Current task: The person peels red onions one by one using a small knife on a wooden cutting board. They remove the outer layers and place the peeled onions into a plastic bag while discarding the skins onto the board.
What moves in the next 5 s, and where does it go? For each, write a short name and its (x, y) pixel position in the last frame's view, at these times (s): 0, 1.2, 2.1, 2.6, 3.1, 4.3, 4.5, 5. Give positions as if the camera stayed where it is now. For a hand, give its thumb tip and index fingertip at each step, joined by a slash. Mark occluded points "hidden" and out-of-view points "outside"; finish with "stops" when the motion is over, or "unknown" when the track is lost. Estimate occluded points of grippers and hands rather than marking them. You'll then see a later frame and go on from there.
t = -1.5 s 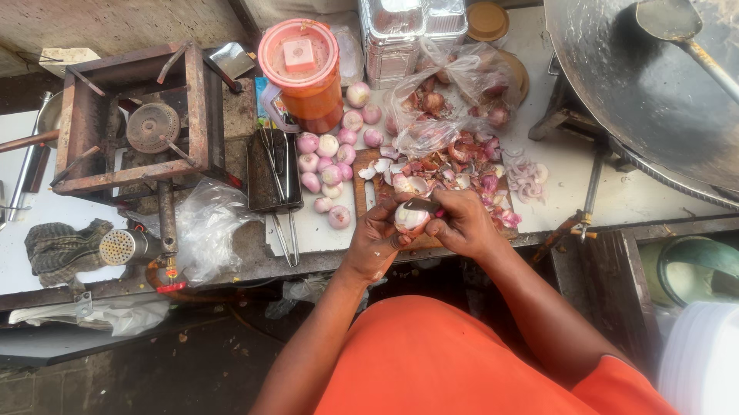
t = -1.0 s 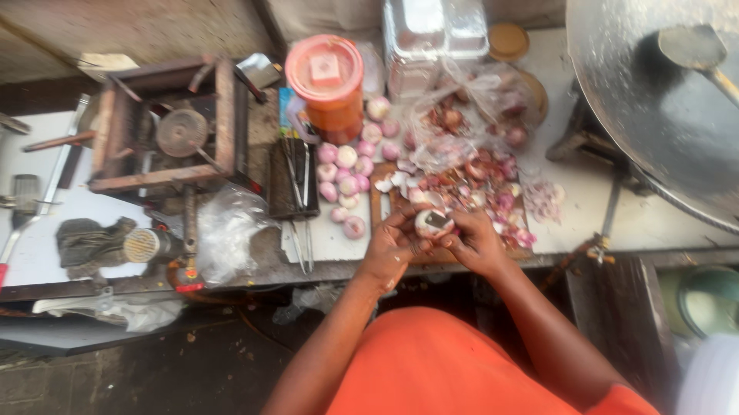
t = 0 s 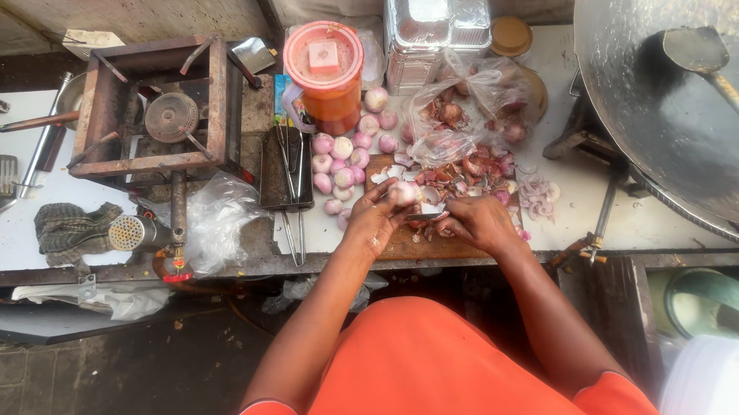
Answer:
small knife with pink handle: (430, 216) (406, 230) (489, 187) (486, 223) (482, 256) (451, 229) (436, 229) (415, 223)
red onion: (403, 194) (404, 191) (354, 149) stops
left hand: (392, 190)/(395, 181) (394, 188)/(403, 185) (332, 172)/(356, 170) (405, 187)/(414, 195) (474, 115)/(484, 110) (408, 230)/(400, 203) (406, 234)/(400, 202) (397, 232)/(398, 204)
right hand: (437, 228)/(456, 218) (419, 231)/(433, 217) (466, 214)/(473, 210) (688, 267)/(684, 260) (502, 287)/(496, 261) (473, 251)/(474, 239) (448, 258)/(456, 252) (424, 252)/(434, 250)

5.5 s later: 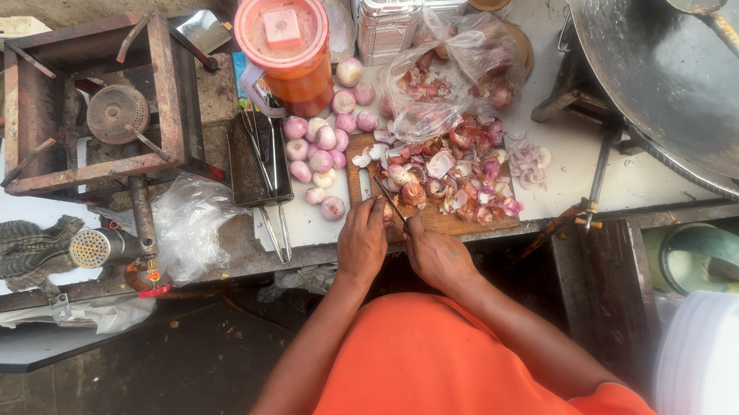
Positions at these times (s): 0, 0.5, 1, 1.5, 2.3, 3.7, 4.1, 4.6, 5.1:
small knife with pink handle: (394, 205) (393, 206) (410, 222) (416, 229) (430, 228) (397, 217) (385, 199) (410, 222) (434, 201)
red onion: (386, 211) (386, 212) (383, 210) (388, 218) (384, 213) (384, 213) (383, 213) (370, 203) (384, 216)
left hand: (381, 221)/(380, 197) (379, 219)/(379, 194) (384, 223)/(374, 198) (391, 225)/(390, 201) (384, 227)/(374, 189) (380, 226)/(375, 198) (378, 223)/(375, 198) (377, 216)/(360, 185) (392, 235)/(383, 194)
right hand: (408, 237)/(418, 232) (414, 238)/(419, 228) (438, 254)/(438, 243) (442, 258)/(443, 247) (440, 252)/(446, 244) (410, 250)/(418, 242) (409, 238)/(412, 230) (430, 248)/(437, 242) (443, 224)/(442, 219)

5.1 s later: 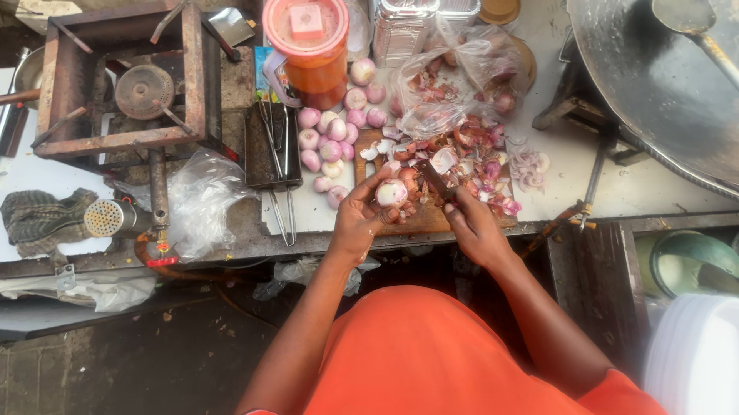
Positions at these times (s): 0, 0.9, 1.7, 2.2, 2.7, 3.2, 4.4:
small knife with pink handle: (439, 183) (420, 191) (421, 202) (403, 224) (391, 220) (417, 195) (410, 197)
red onion: (391, 194) (408, 205) (416, 190) (402, 188) (390, 176) (364, 160) (403, 180)
left hand: (398, 211)/(391, 174) (409, 225)/(408, 185) (422, 212)/(414, 173) (392, 189)/(392, 173) (382, 173)/(387, 167) (357, 157)/(363, 149) (395, 176)/(406, 171)
right hand: (446, 205)/(446, 202) (411, 224)/(433, 204) (427, 208)/(427, 198) (409, 228)/(429, 221) (407, 225)/(426, 218) (426, 201)/(449, 196) (419, 201)/(441, 193)

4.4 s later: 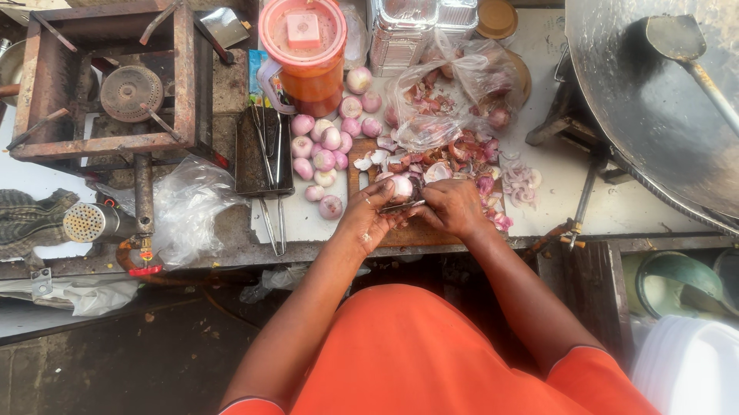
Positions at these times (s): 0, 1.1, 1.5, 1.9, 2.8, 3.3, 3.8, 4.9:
small knife with pink handle: (404, 206) (407, 194) (392, 218) (401, 192) (410, 191) (411, 186) (410, 189) (411, 173)
red onion: (398, 189) (402, 190) (393, 185) (384, 175) (396, 184) (403, 186) (396, 180) (404, 187)
left hand: (390, 185)/(401, 180) (396, 199)/(405, 178) (386, 183)/(392, 170) (377, 176)/(382, 163) (389, 180)/(392, 176) (394, 179)/(396, 179) (382, 176)/(394, 176) (399, 188)/(403, 179)
right hand: (413, 210)/(435, 204) (406, 214)/(425, 191) (404, 220)/(420, 208) (419, 194)/(437, 193) (407, 208)/(437, 191) (410, 197)/(435, 185) (417, 190)/(434, 193) (413, 206)/(440, 184)

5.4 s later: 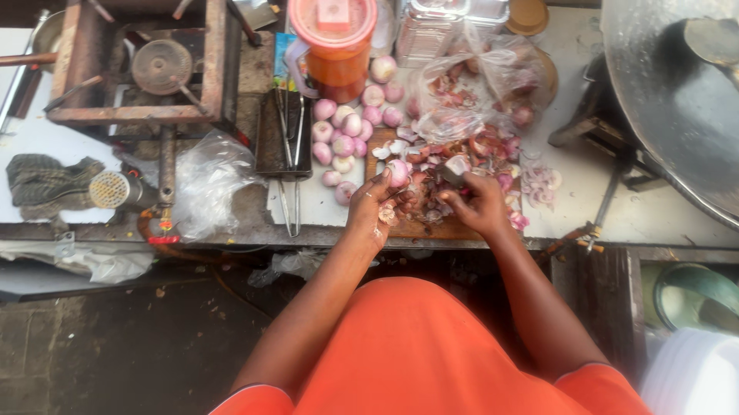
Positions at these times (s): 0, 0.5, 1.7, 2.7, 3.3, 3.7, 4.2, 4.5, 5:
small knife with pink handle: (451, 178) (433, 197) (492, 227) (437, 205) (444, 211) (417, 204) (413, 196) (411, 192) (408, 187)
red onion: (396, 173) (342, 147) (332, 114) stops
large red onion: hidden hidden hidden (395, 162) (402, 198) stops
left hand: (383, 171)/(395, 176) (322, 148)/(345, 149) (478, 68)/(489, 40) (405, 179)/(389, 142) (407, 215)/(400, 181) (412, 213)/(399, 182) (404, 210)/(400, 181) stops
right hand: (440, 194)/(458, 195) (442, 207)/(455, 214) (499, 254)/(501, 229) (438, 214)/(439, 203) (453, 241)/(461, 240) (425, 238)/(434, 227) (423, 228)/(431, 223) (422, 220)/(429, 215) (426, 224)/(429, 214)

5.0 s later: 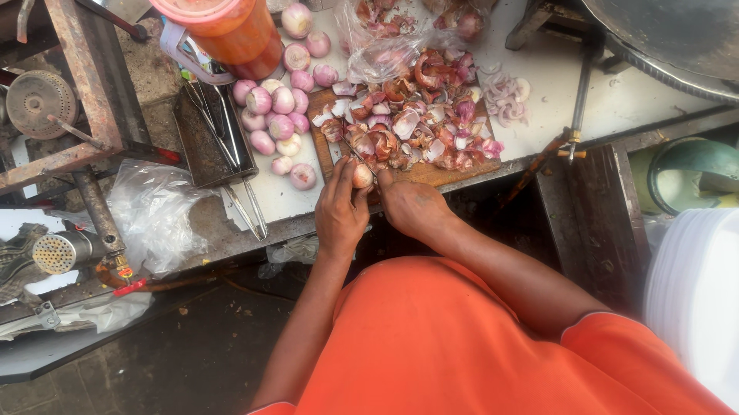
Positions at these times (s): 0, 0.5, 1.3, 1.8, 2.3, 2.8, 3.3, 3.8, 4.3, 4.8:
small knife with pink handle: (363, 161) (385, 176) (381, 170) (372, 169) (363, 163) (367, 164) (386, 174) (381, 163) (377, 151) (385, 154)
large red onion: (360, 175) (349, 182) (351, 174) (355, 170) (356, 171) (358, 172) (332, 173) (372, 189) (360, 174) (365, 172)
left hand: (363, 187)/(350, 160) (357, 202)/(344, 167) (364, 190)/(339, 151) (361, 187)/(343, 152) (354, 187)/(342, 152) (359, 187)/(344, 153) (345, 195)/(315, 152) (382, 216)/(370, 159) (373, 203)/(356, 146) (376, 206)/(359, 143)
right hand: (393, 196)/(394, 183) (412, 204)/(420, 196) (396, 204)/(406, 197) (393, 203)/(400, 191) (387, 191)/(388, 180) (397, 197)/(393, 178) (410, 199)/(412, 188) (389, 219)/(416, 173) (376, 202)/(383, 168) (388, 192)/(385, 160)

